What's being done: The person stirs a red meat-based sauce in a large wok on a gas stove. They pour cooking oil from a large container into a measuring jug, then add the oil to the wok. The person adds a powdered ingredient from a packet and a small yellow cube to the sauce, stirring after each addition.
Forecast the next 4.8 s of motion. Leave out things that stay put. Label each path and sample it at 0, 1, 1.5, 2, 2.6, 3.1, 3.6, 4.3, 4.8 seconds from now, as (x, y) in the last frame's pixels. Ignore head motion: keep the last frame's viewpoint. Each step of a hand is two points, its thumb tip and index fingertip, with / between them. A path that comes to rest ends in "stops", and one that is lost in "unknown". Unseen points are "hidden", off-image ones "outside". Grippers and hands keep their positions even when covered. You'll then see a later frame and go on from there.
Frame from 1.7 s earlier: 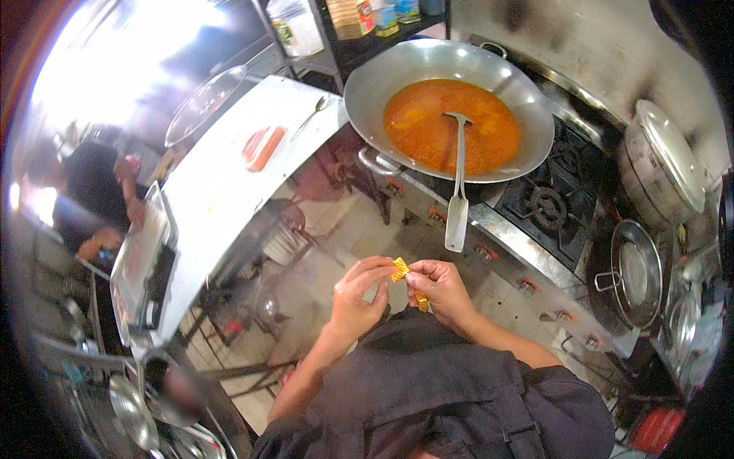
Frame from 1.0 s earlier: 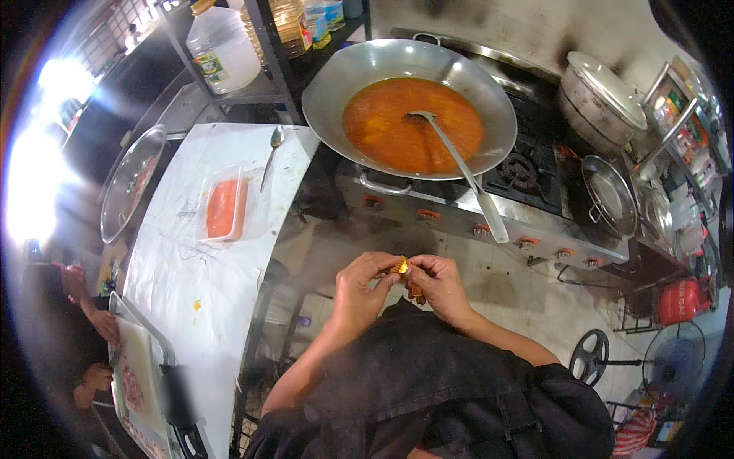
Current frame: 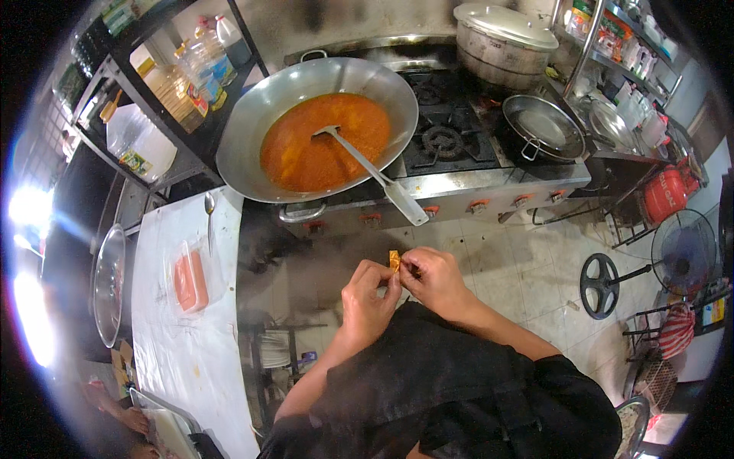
gold foil bouillon cube wrapper: (395, 262) (372, 232) (374, 199) (422, 169) (325, 231) (216, 337) stops
gold foil bouillon cube wrapper: hidden hidden hidden hidden hidden (310, 287) (320, 290) (329, 277) (329, 278)
yellow-brown bouillon cube: hidden (366, 238) (374, 184) hidden hidden hidden hidden hidden hidden
left hand: (396, 275)/(391, 274) (351, 220)/(347, 216) (366, 204)/(360, 198) (305, 169)/(297, 170) (314, 230)/(312, 208) (200, 337)/(184, 330) (324, 300)/(311, 276) (329, 288)/(322, 268) (328, 287)/(322, 269)
right hand: (398, 270)/(404, 264) (386, 236)/(380, 237) (380, 206)/(372, 206) (443, 177)/(435, 182) (356, 221)/(345, 229) (317, 271)/(296, 277) (325, 277)/(310, 278) (333, 284)/(337, 277) (338, 277)/(340, 277)

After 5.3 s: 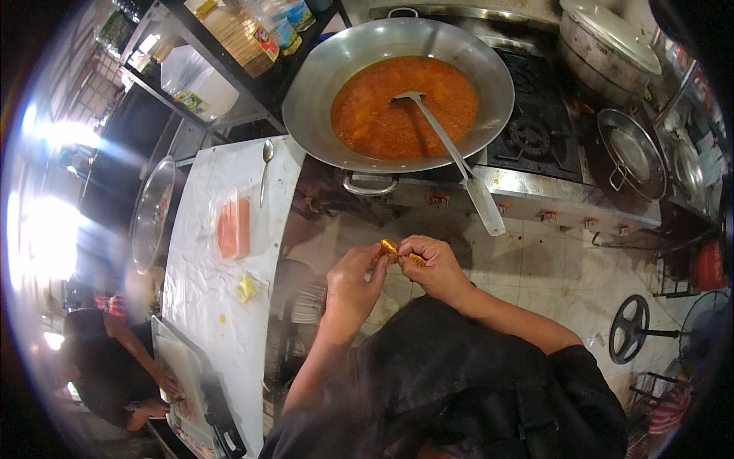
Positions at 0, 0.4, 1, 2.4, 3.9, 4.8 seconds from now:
gold foil bouillon cube wrapper: (389, 249) (385, 254) (379, 257) (390, 252) (229, 293) (229, 293)
gold foil bouillon cube wrapper: hidden hidden hidden hidden (367, 273) (381, 262)
left hand: (382, 259)/(380, 246) (378, 259)/(373, 255) (350, 257)/(348, 248) (396, 273)/(390, 265) (294, 283)/(291, 270) (374, 268)/(377, 253)
right hand: (401, 260)/(402, 260) (397, 265)/(397, 264) (397, 262)/(398, 263) (411, 244)/(409, 251) (376, 283)/(354, 260) (381, 266)/(372, 267)

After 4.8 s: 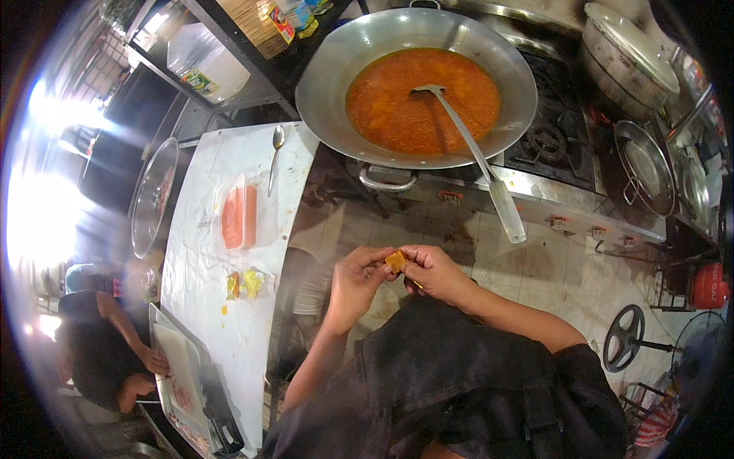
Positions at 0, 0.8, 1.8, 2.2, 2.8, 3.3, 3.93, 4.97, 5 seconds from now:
gold foil bouillon cube wrapper: (396, 262) (395, 257) (401, 262) (402, 264) (406, 261) (405, 260) (417, 244) (278, 267) (257, 272)
gold foil bouillon cube wrapper: hidden hidden hidden hidden hidden hidden (439, 273) (399, 278) (399, 279)
left hand: (388, 267)/(392, 252) (394, 264)/(389, 252) (388, 260)/(388, 253) (388, 259)/(387, 250) (396, 261)/(393, 256) (378, 255)/(376, 249) (390, 242)/(390, 238) (274, 272)/(270, 258) (262, 272)/(256, 259)
right hand: (396, 265)/(386, 265) (395, 266)/(402, 257) (409, 267)/(404, 261) (413, 262)/(409, 262) (414, 265)/(411, 260) (425, 252)/(415, 256) (433, 246)/(423, 248) (406, 279)/(384, 259) (405, 282)/(381, 259)

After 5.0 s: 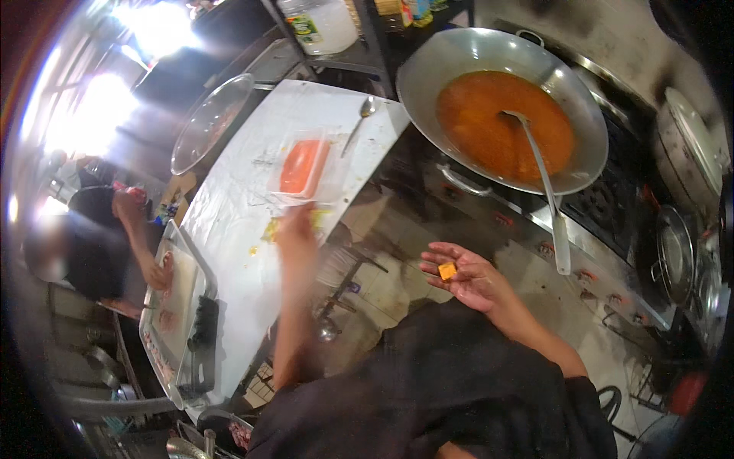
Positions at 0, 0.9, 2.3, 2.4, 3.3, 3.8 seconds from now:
gold foil bouillon cube wrapper: (314, 218) (293, 218) stops
gold foil bouillon cube wrapper: (447, 271) (453, 250) (455, 247) (452, 247) (462, 242) (477, 241)
left hand: (315, 221)/(314, 206) (443, 256)/(453, 240) (435, 251)/(434, 253) (430, 247)/(429, 249) (457, 252)/(450, 239) (464, 243)/(465, 231)
right hand: (453, 274)/(436, 246) (461, 247)/(442, 244) (468, 255)/(470, 250) (469, 257)/(471, 251) (475, 242)/(470, 241) (491, 242)/(486, 241)

